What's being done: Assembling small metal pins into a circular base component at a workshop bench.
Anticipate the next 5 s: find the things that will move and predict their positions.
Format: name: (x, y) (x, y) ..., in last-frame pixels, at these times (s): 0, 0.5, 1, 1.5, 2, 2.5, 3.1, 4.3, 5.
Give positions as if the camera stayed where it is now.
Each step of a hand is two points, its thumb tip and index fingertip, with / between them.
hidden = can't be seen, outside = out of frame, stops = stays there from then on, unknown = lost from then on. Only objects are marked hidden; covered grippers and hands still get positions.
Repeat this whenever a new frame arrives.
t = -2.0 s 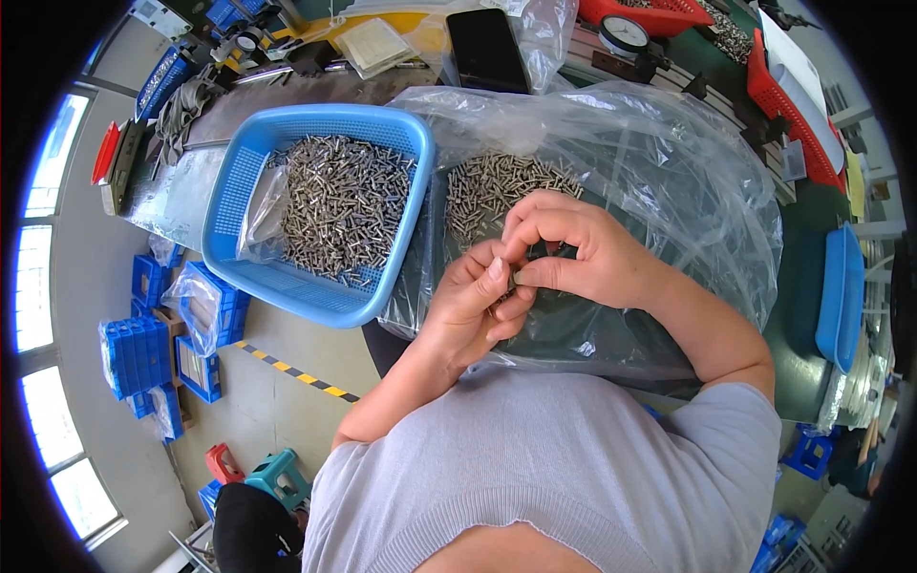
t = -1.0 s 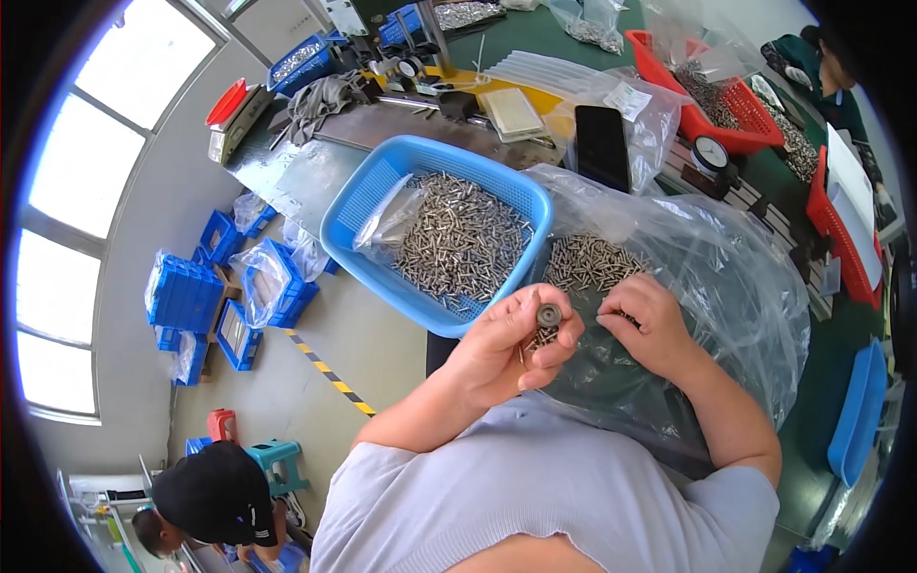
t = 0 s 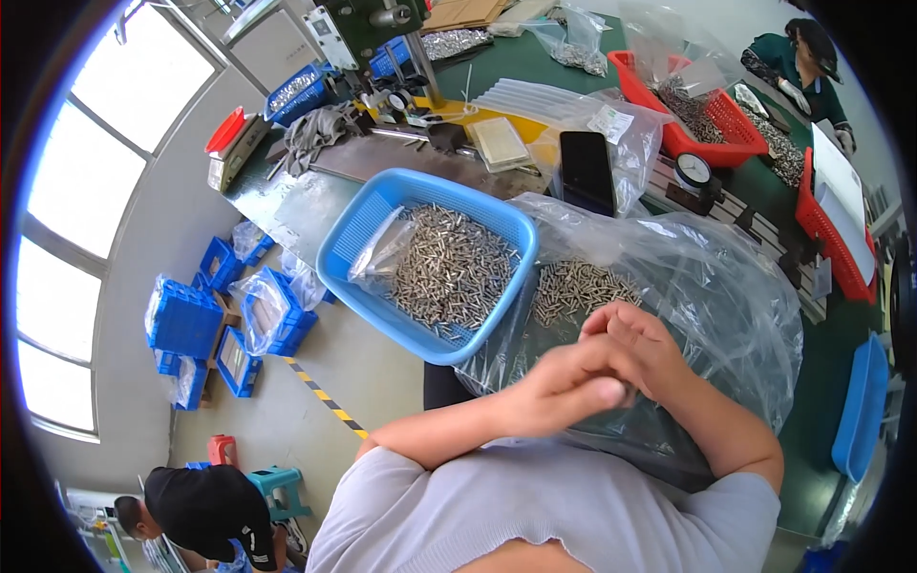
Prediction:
round metal base ring: hidden hidden hidden (616, 422) (606, 393) (600, 388) (594, 411) (581, 425) (580, 370)
left hand: (609, 381)/(618, 380) (632, 410)/(633, 398) (619, 428)/(625, 411) (613, 420)/(622, 409) (603, 391)/(618, 392) (593, 377)/(610, 387) (588, 407)/(602, 409) (577, 421)/(595, 424) (568, 356)/(586, 361)
right hand: (611, 318)/(591, 333) (609, 327)/(593, 347) (596, 348)/(581, 359) (590, 347)/(576, 349) (590, 328)/(571, 335) (586, 332)/(571, 340) (577, 357)/(566, 348) (572, 368)/(557, 358) (639, 303)/(640, 292)

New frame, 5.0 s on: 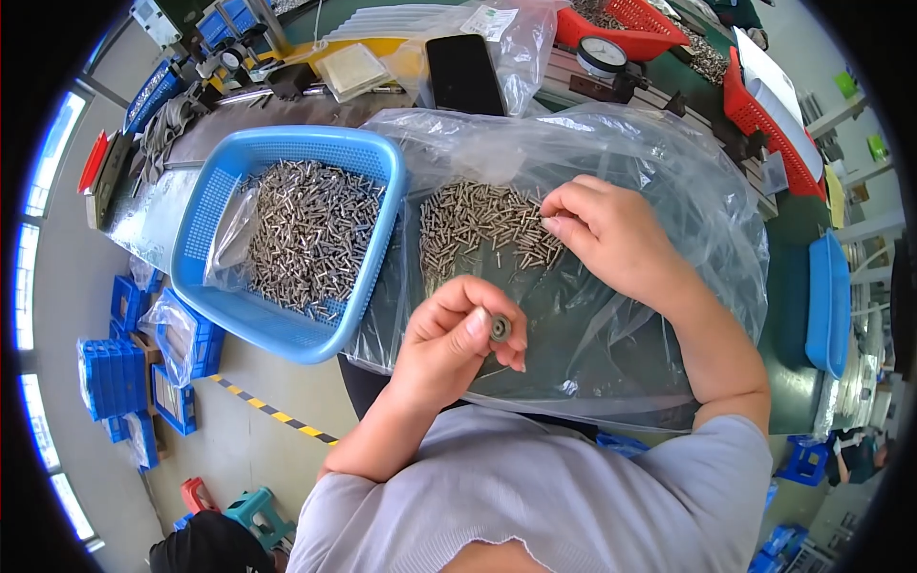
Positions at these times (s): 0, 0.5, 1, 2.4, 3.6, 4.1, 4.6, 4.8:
round metal base ring: (499, 328) (478, 300) (489, 299) (500, 300) hidden (476, 287) (500, 300) (502, 304)
small metal pin: hidden hidden (511, 272) (503, 294) hidden (470, 305) hidden hidden
small metal pin: hidden hidden hidden hidden hidden (499, 251) (507, 296) (502, 300)
left hand: (477, 314)/(505, 313) (450, 286)/(481, 282) (466, 288)/(488, 281) (482, 290)/(503, 287) unknown
right hand: (559, 221)/(557, 208) (532, 249)/(530, 233) (527, 271)/(523, 263) (512, 306)/(518, 284) (513, 275)/(513, 262) (517, 262)/(520, 250) (520, 289)/(515, 268) (514, 296)/(511, 276)

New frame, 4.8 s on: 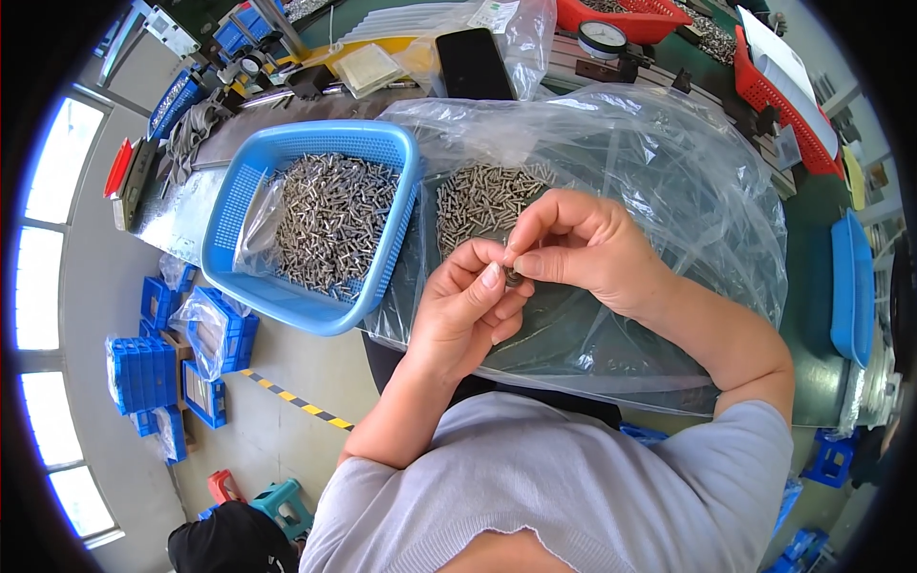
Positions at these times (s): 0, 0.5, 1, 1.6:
round metal base ring: (513, 276) (507, 284) (481, 254) (490, 263)
left hand: (491, 265)/(506, 259) (490, 267)/(508, 265) (455, 251)/(482, 238) (467, 259)/(487, 245)
right hand: (523, 267)/(519, 247) (518, 295)/(516, 266) (529, 234)/(525, 220) (525, 242)/(531, 230)

